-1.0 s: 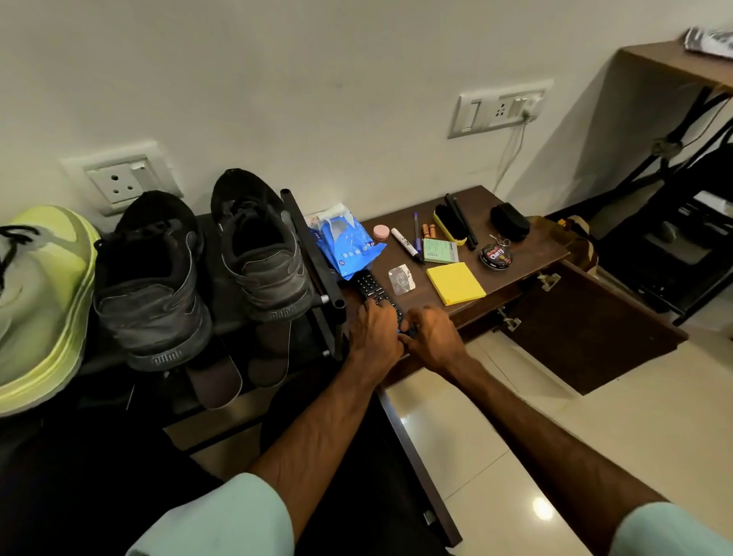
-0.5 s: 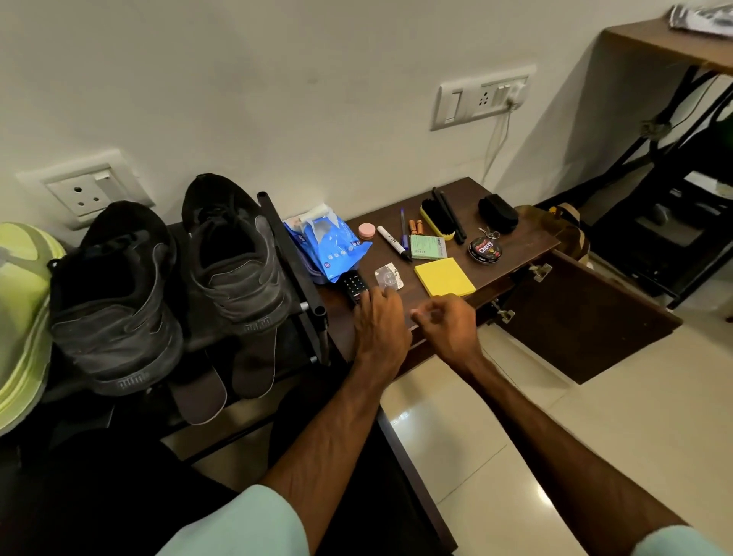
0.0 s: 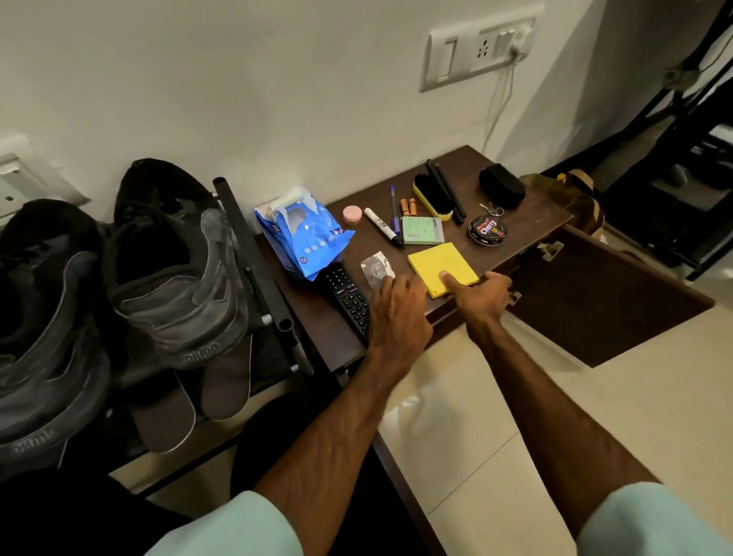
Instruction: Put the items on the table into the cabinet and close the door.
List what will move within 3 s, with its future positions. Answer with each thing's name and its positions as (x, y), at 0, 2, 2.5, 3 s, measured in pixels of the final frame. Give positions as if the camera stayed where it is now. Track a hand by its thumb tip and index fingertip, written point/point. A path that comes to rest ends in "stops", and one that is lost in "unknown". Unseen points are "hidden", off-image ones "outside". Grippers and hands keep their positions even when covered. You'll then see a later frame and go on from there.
yellow sticky note pad: (442, 268) hidden (389, 355) (389, 355)

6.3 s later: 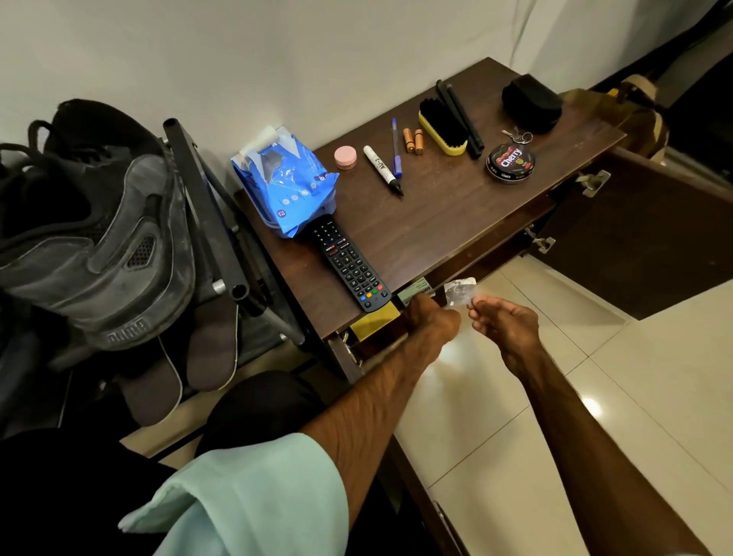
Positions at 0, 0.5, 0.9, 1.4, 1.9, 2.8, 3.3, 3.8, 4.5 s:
small clear packet: (460, 291) (443, 271) stops
white marker: (383, 169) (383, 169) (383, 169) (383, 169) (387, 154) (375, 160) (431, 169) (527, 290) (478, 261)
blue pen: (396, 148) (396, 148) (396, 148) (396, 148) (396, 148) (386, 144) (455, 200) (525, 273) (514, 245)
right hand: (477, 304)/(473, 302) (459, 274)/(457, 276) (488, 277)/(478, 284) (486, 210)/(471, 221) (464, 187)/(456, 200) (394, 161)/(410, 164) (469, 225)/(470, 228) (528, 314)/(532, 312) (511, 276)/(513, 274)

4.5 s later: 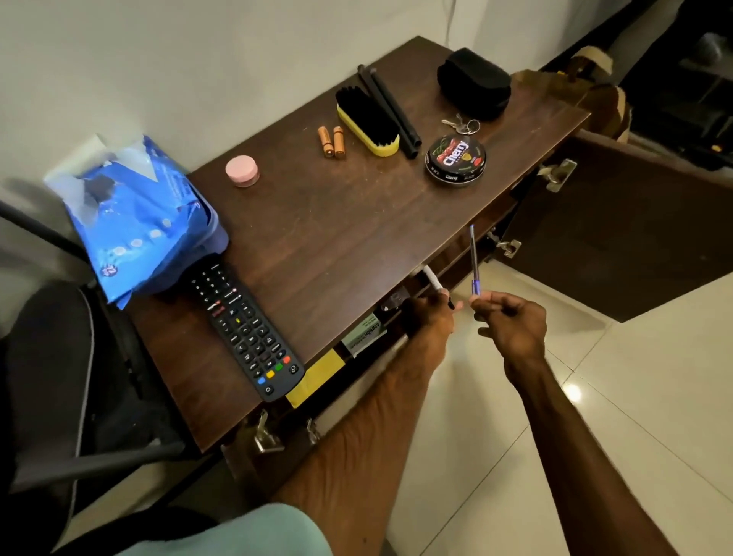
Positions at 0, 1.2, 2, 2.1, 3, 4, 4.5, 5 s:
blue pen: (474, 260) (463, 264) (442, 258) (443, 259) hidden (445, 263) stops
round Cherry shoe polish tin: (456, 158) (456, 158) (456, 158) (456, 158) (456, 158) (433, 183) (434, 187) (445, 197)
keys on a ring: (462, 125) (462, 125) (462, 125) (462, 125) (462, 125) (462, 125) (452, 127) (469, 163)
left hand: (441, 293)/(435, 306) (448, 288)/(456, 291) (453, 312)/(461, 308) (455, 309)/(459, 307) (458, 218)/(466, 216) (424, 172)/(413, 194) (422, 177)/(411, 196) (440, 185)/(424, 203)
right hand: (475, 299)/(477, 296) (468, 284)/(471, 281) (450, 262)/(452, 264) (453, 261)/(455, 266) (463, 181)/(482, 162) (495, 129)/(507, 110) (447, 129)/(462, 123) (478, 166)/(477, 161)

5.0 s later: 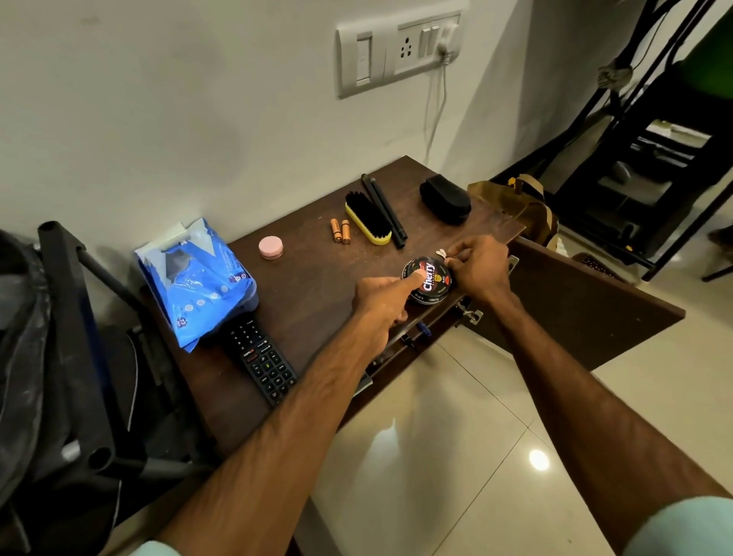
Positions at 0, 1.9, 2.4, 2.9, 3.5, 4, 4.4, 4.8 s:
round Cherry shoe polish tin: (426, 279) hidden (467, 339) (469, 310) (457, 296) (456, 296) hidden hidden

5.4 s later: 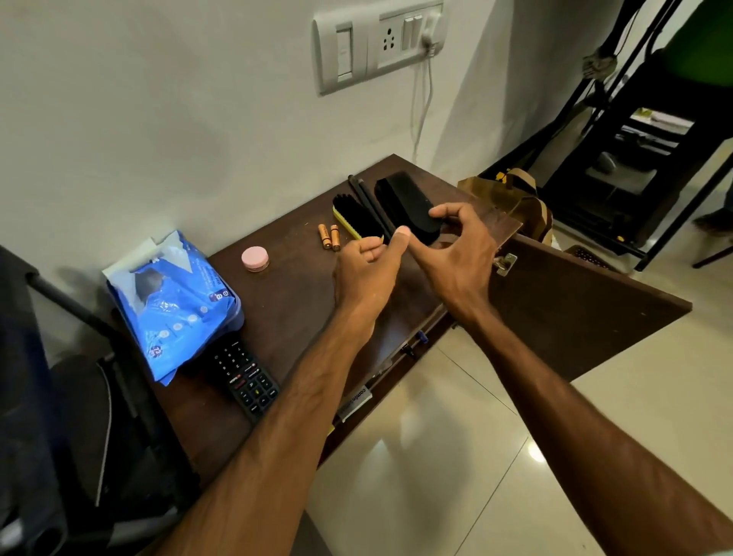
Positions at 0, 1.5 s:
black oblong shoe shine case: (408, 205) (338, 233)
left hand: (401, 230)/(382, 239) (353, 230)/(348, 243)
right hand: (406, 229)/(434, 211) (404, 235)/(410, 227)

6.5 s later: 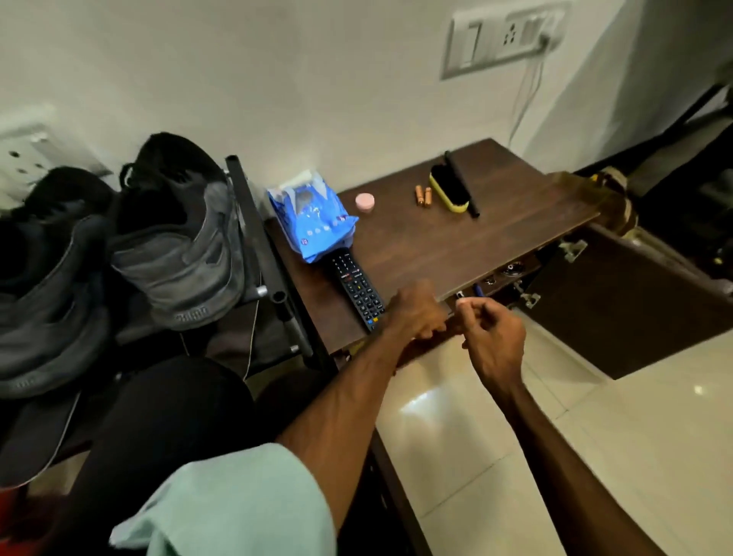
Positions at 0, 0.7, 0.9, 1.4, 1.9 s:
black rod: (462, 185) (460, 179) (461, 178) (485, 211) (501, 228)
yellow shoe brush with black bristles: (448, 188) (448, 188) (448, 188) (444, 178) (460, 204)
left hand: (444, 318)/(437, 328) (418, 227)/(420, 220) (415, 223)/(417, 216) (478, 203)/(464, 187) (473, 219)/(454, 199)
right hand: (464, 301)/(457, 304) (468, 208)/(482, 200) (478, 210)/(480, 214) (494, 250)/(493, 256) (507, 267)/(501, 272)

